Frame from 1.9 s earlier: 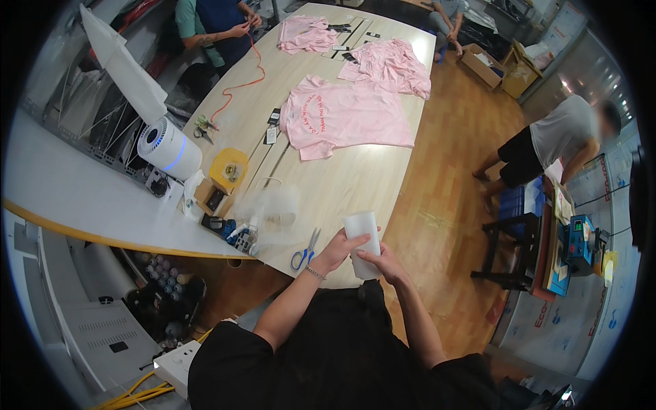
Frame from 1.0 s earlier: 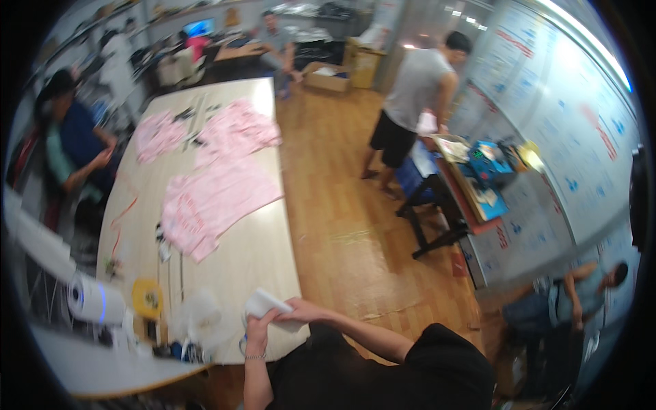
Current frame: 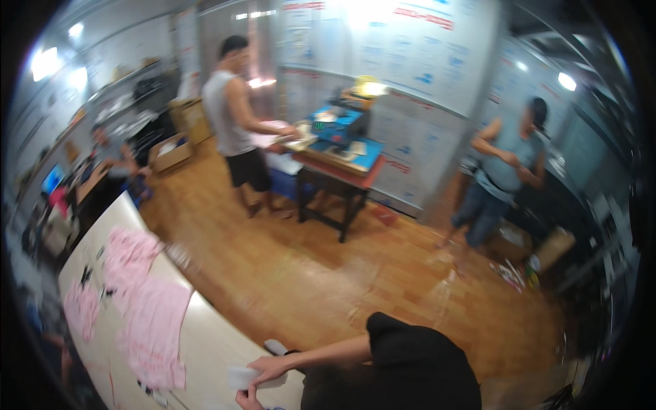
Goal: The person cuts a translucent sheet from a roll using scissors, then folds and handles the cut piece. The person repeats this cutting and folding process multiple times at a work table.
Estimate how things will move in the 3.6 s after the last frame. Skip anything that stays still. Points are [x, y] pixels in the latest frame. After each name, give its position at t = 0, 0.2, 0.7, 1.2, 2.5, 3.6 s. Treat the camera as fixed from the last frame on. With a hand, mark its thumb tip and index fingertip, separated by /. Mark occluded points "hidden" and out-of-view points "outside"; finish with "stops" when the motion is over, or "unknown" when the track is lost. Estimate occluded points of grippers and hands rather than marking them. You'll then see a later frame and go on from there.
right hand: [255, 384]/[248, 371] [253, 380]/[248, 371] [256, 373]/[250, 364] [259, 376]/[252, 370] [253, 378]/[257, 373] [261, 389]/[263, 383]

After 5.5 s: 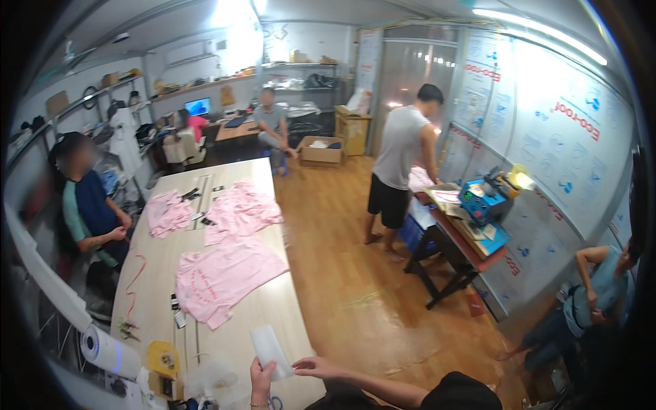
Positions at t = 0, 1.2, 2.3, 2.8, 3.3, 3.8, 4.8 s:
folded translucent sheet: [271, 352] [318, 359] [283, 355] [299, 347] [297, 335] [283, 350] [301, 345]
left hand: [272, 362]/[267, 354] [321, 370]/[319, 363] [288, 360]/[286, 361] [300, 366]/[301, 365] [285, 361]/[279, 355] [291, 363]/[291, 361] [270, 401]/[261, 399]
right hand: [296, 372]/[294, 367] [310, 356]/[309, 351] [307, 349]/[309, 353] [307, 360]/[307, 364] [305, 361]/[303, 362] [295, 371]/[297, 368] [310, 364]/[308, 363]

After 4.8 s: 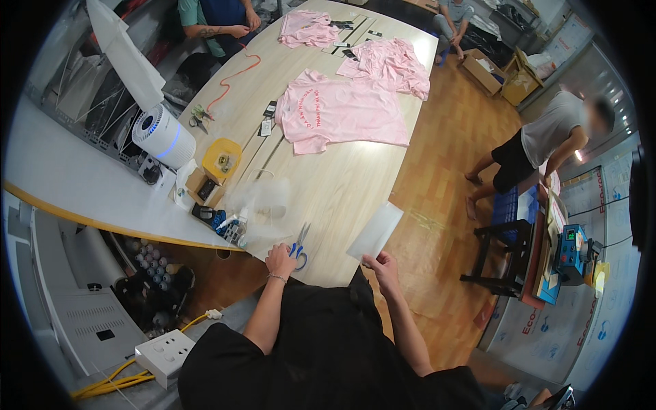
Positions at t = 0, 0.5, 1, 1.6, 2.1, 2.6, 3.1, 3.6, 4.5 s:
folded translucent sheet: [375, 232] [375, 227] [382, 222] [404, 216] [397, 226] [396, 228] [396, 230] [395, 230] [384, 228]
blue-handled scissors: [299, 248] [296, 243] [330, 238] [388, 240] [393, 252] [399, 266] [392, 252] [386, 256] [376, 243]
left hand: [294, 257]/[288, 250] [304, 260]/[289, 254] [321, 245]/[323, 240] [368, 248]/[370, 244] [372, 251]/[374, 245] [379, 256]/[380, 251] [378, 255]/[379, 247] [376, 253]/[377, 241] [363, 254]/[361, 249]
right hand: [366, 256]/[364, 253] [364, 251]/[362, 249] [367, 243]/[365, 245] [385, 236]/[383, 239] [378, 251]/[378, 253] [378, 257]/[377, 255] [376, 257]/[377, 252] [375, 257]/[376, 251] [369, 255]/[369, 250]

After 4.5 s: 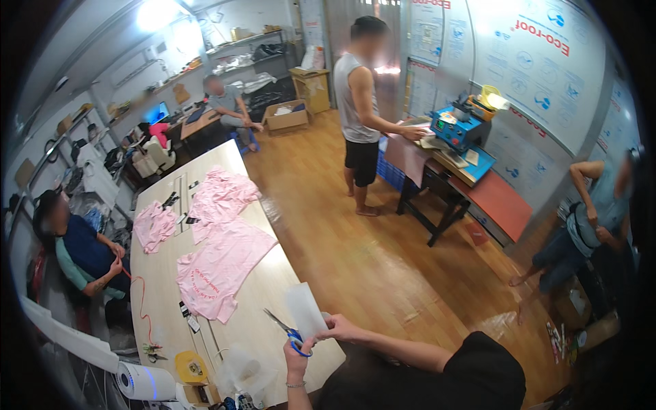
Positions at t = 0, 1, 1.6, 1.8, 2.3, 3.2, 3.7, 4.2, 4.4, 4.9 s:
folded translucent sheet: [305, 312] [317, 284] [305, 284] [303, 287] [306, 286] [307, 285] [307, 287] stops
blue-handled scissors: [289, 332] [298, 331] [320, 334] stops
left hand: [311, 339]/[308, 337] [318, 342]/[311, 333] [334, 345]/[321, 328] [330, 344]/[317, 327] [331, 342]/[320, 330] stops
right hand: [317, 335]/[315, 331] [321, 310]/[318, 307] [313, 310]/[309, 306] [312, 313]/[308, 309] [313, 311]/[309, 307] [316, 310]/[312, 306] [316, 312]/[312, 307] stops

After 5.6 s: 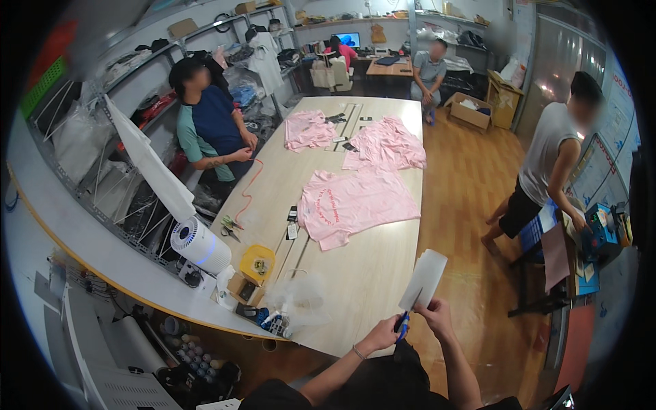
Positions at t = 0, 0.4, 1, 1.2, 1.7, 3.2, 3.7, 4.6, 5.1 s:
folded translucent sheet: [423, 281] [422, 282] [376, 287] [361, 290] [346, 302] [347, 300] [347, 249] [354, 294] [333, 304]
blue-handled scissors: [406, 318] [406, 318] [378, 318] [368, 320] [360, 330] [357, 327] [352, 329] [346, 334] [352, 335]
left hand: [406, 329]/[407, 321] [406, 330]/[406, 322] [385, 326]/[378, 319] [374, 329]/[368, 323] [369, 335]/[358, 330] [364, 331]/[360, 331] [361, 336]/[352, 336] [349, 344]/[337, 335] [345, 300]/[338, 292]
right hand: [417, 306]/[416, 304] [416, 310]/[416, 307] [383, 308]/[385, 306] [371, 310]/[369, 309] [360, 319]/[359, 318] [361, 318]/[360, 317] [355, 275]/[356, 275] [366, 313]/[365, 310] [349, 324]/[351, 314]

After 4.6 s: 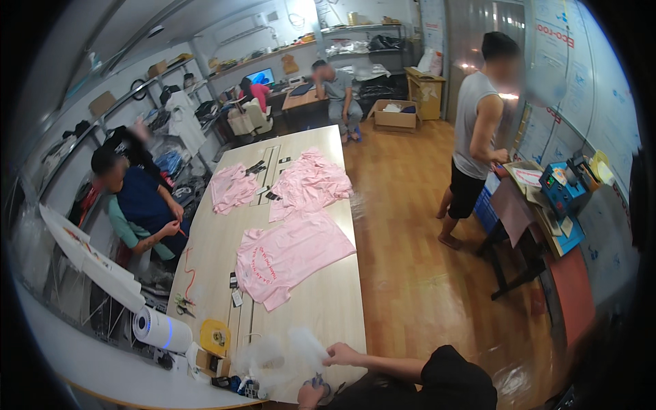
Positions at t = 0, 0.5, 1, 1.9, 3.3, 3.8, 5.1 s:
folded translucent sheet: [309, 347] [286, 365] [290, 363] [296, 363] [298, 359] [289, 361] [308, 371]
left hand: [325, 390]/[311, 384] [294, 360]/[288, 353] [289, 358]/[293, 354] [283, 368]/[284, 361] [278, 378]/[279, 368] [271, 378]/[266, 370] [303, 376]/[298, 376]
right hand: [325, 363]/[325, 359] [309, 379]/[309, 368] [297, 369]/[290, 350] [302, 356]/[294, 354] [309, 359]/[296, 351] [324, 342]/[302, 345] [315, 365]/[307, 354]

